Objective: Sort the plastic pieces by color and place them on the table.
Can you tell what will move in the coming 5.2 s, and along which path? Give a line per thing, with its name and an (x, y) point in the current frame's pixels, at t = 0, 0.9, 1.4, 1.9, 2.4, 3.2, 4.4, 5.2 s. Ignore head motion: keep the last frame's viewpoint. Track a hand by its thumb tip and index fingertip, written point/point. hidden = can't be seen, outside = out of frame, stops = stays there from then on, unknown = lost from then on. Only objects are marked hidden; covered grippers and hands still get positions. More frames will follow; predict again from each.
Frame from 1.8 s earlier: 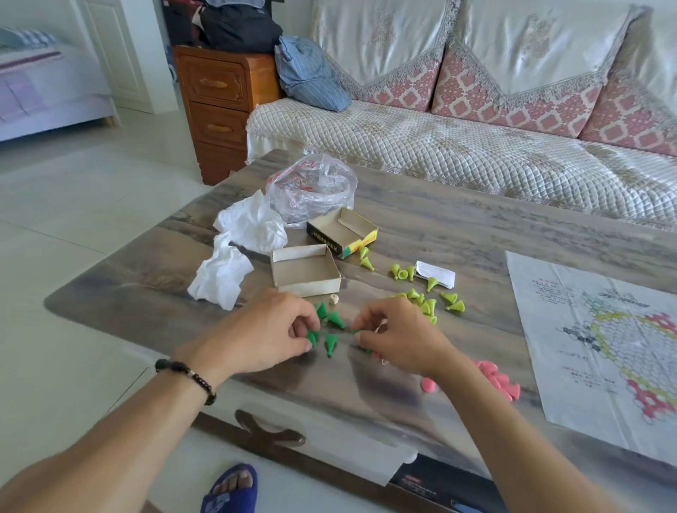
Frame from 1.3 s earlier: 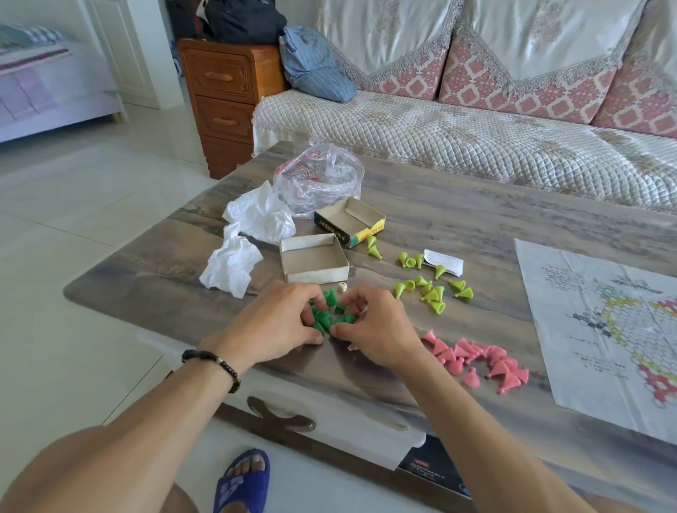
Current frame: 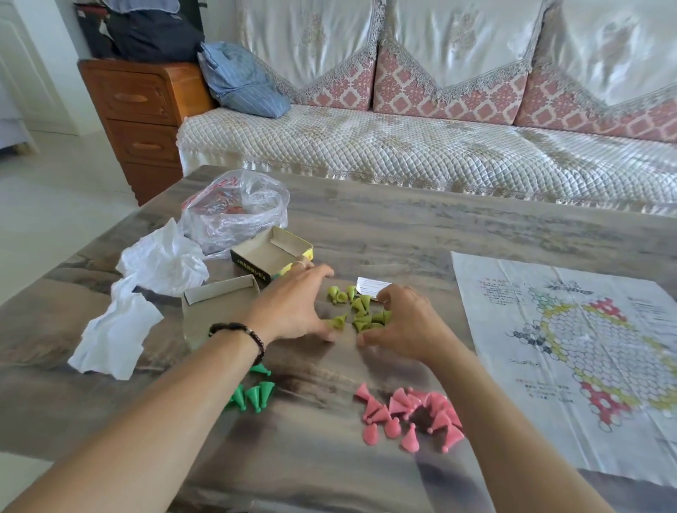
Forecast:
bunch of pink plastic cones: (409, 416) (409, 416) (409, 416) (409, 416) (406, 410) (461, 374) (639, 430) (644, 427)
left hand: (341, 341)/(333, 271) (325, 338)/(337, 279) (341, 325)/(349, 279) (402, 447)/(394, 345) (402, 416)/(403, 368) (415, 354)/(396, 365) (595, 357)/(571, 382) (580, 425)/(576, 372)
right hand: (357, 335)/(377, 293) (368, 337)/(382, 306) (343, 324)/(359, 275) (419, 378)/(419, 349) (401, 416)/(413, 389) (441, 344)/(459, 376) (643, 354)/(614, 385) (600, 423)/(604, 375)

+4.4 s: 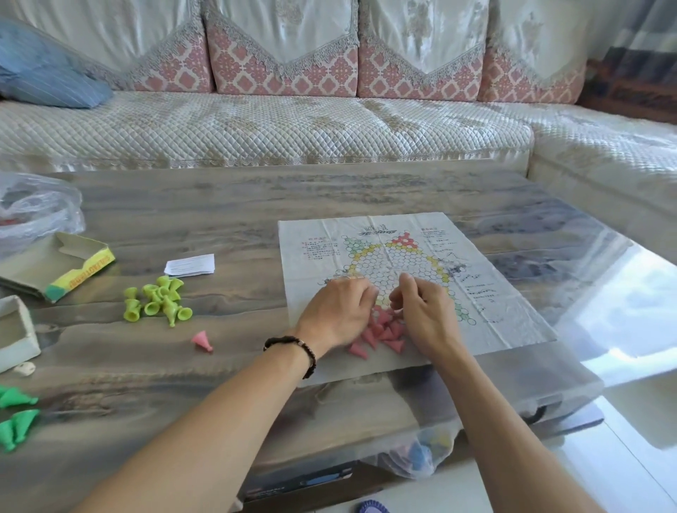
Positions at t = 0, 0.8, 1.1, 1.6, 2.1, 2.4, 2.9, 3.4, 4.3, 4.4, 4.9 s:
bunch of green plastic cones: (15, 417) (15, 417) (15, 417) (15, 417) (15, 417) (15, 417) (15, 417) (15, 417) (15, 417) (15, 417) (1, 415)
bunch of pink plastic cones: (380, 330) (372, 326) (344, 341) (344, 341) (344, 341) (378, 340) (376, 328) stops
pink plastic cone: (201, 341) (201, 341) (201, 341) (210, 342) (305, 331) hidden hidden hidden hidden hidden hidden
left hand: (373, 283)/(361, 309) (367, 341)/(367, 300) (265, 304)/(272, 295) (221, 339)/(229, 340) (340, 352)/(329, 330) (396, 359)/(378, 316) (350, 334)/(359, 310) (379, 354)/(383, 321) (163, 402)/(153, 340) (110, 419)/(101, 353) outside
right hand: (404, 270)/(393, 301) (379, 335)/(387, 295) (320, 336)/(323, 309) (264, 348)/(261, 354) (377, 304)/(368, 305) (393, 308)/(390, 311) (390, 347)/(392, 314) (388, 345)/(385, 326) (173, 347)/(185, 305) (126, 371)/(134, 317) outside

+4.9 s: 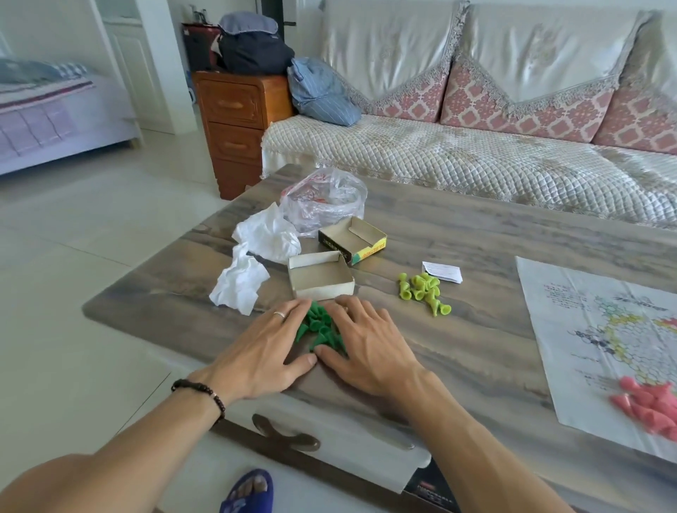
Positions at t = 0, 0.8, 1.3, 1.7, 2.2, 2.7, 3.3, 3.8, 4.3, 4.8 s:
bunch of green plastic cones: (319, 326) (357, 326) (363, 321) (384, 308) (436, 296) outside outside (653, 305) (601, 311) (607, 309)
left hand: (318, 354)/(311, 294) (351, 318)/(347, 289) (353, 308)/(340, 311) (359, 289)/(347, 305) (425, 271)/(411, 294) outside/(675, 327) outside (626, 278)/(628, 294) (613, 262)/(612, 280) (640, 341)/(603, 276)
right hand: (315, 345)/(323, 303) (362, 322)/(377, 324) (364, 305)/(382, 322) (386, 292)/(397, 314) (469, 274)/(469, 304) outside outside outside (643, 284)/(662, 302) (648, 270)/(624, 289)

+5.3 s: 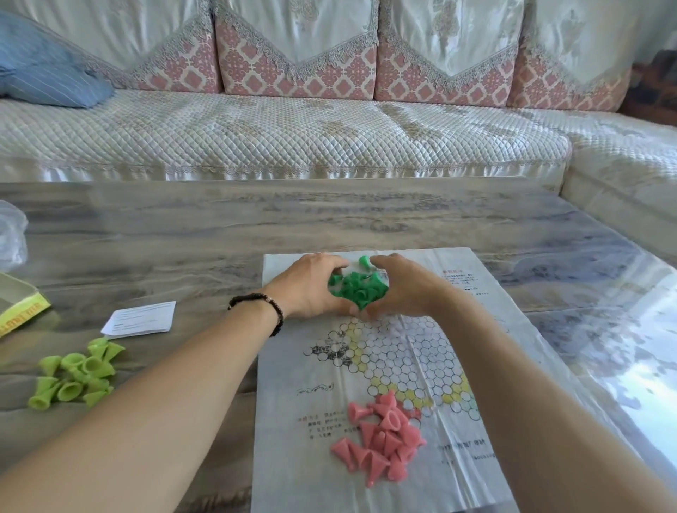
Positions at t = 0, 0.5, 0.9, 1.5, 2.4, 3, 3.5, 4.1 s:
green plastic cone: outside outside outside outside outside (210, 364) (332, 290) hidden
left hand: (359, 308)/(348, 270) (349, 299)/(350, 256) (347, 302)/(345, 258) (225, 388)/(225, 319) outside (189, 366)/(202, 367) (327, 290)/(337, 282) (193, 390)/(194, 346)
right hand: (361, 314)/(367, 260) (351, 306)/(347, 248) (377, 296)/(364, 256) (249, 345)/(273, 291) outside (245, 381)/(265, 340) (352, 321)/(366, 297) (246, 351)/(266, 311)

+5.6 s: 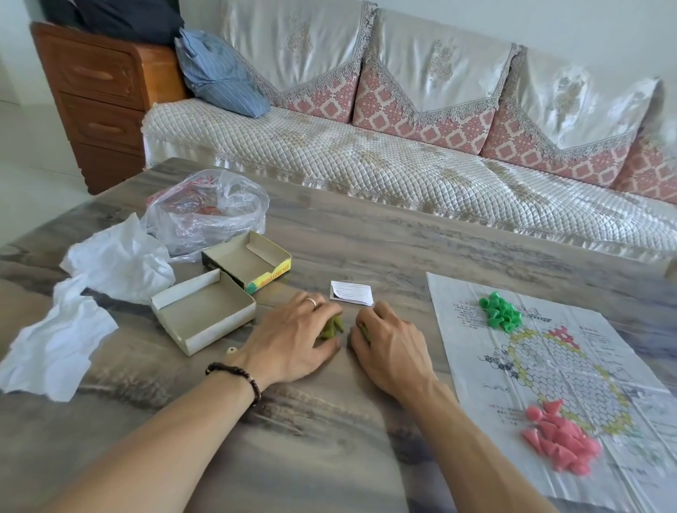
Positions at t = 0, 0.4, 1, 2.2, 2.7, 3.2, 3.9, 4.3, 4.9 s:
bunch of yellow-green plastic cones: (336, 327) (353, 315) hidden (560, 320) (653, 368) (612, 376) (634, 385) (638, 386) (631, 381)
left hand: (342, 336)/(341, 309) (354, 322)/(348, 311) (354, 310)/(332, 319) (518, 276)/(519, 309) (634, 339)/(620, 359) (629, 343)/(630, 359) (600, 379)/(617, 376) (607, 390)/(617, 368) (615, 391)/(626, 352)
right hand: (357, 325)/(368, 332) (369, 323)/(380, 337) (362, 319)/(379, 340) (582, 312)/(606, 357) (648, 358)/(665, 392) (636, 374)/(631, 360) (634, 407)/(634, 374) (639, 413)/(642, 364) (633, 404)/(631, 336)

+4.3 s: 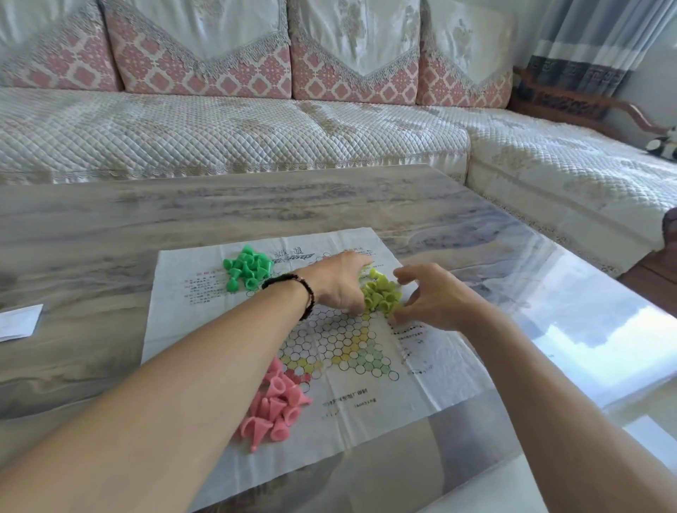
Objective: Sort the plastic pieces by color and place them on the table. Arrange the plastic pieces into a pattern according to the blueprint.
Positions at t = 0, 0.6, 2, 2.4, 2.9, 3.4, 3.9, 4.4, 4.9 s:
yellow-green plastic cone: outside outside outside outside (236, 310) (372, 296) hidden hidden hidden
pink plastic cone: hidden hidden hidden hidden hidden hidden (263, 373) (256, 357) (252, 353)
left hand: (354, 310)/(368, 281) (366, 307)/(379, 260) outside outside (123, 409)/(133, 350) (222, 387)/(234, 337) (233, 389)/(236, 348) (225, 394)/(238, 348) (213, 381)/(238, 348)
right hand: (388, 319)/(393, 267) (384, 312)/(381, 243) (3, 408)/(28, 349) outside (215, 331)/(217, 322) (388, 306)/(372, 293) (275, 355)/(274, 350) (263, 345)/(263, 347) (287, 329)/(285, 321)

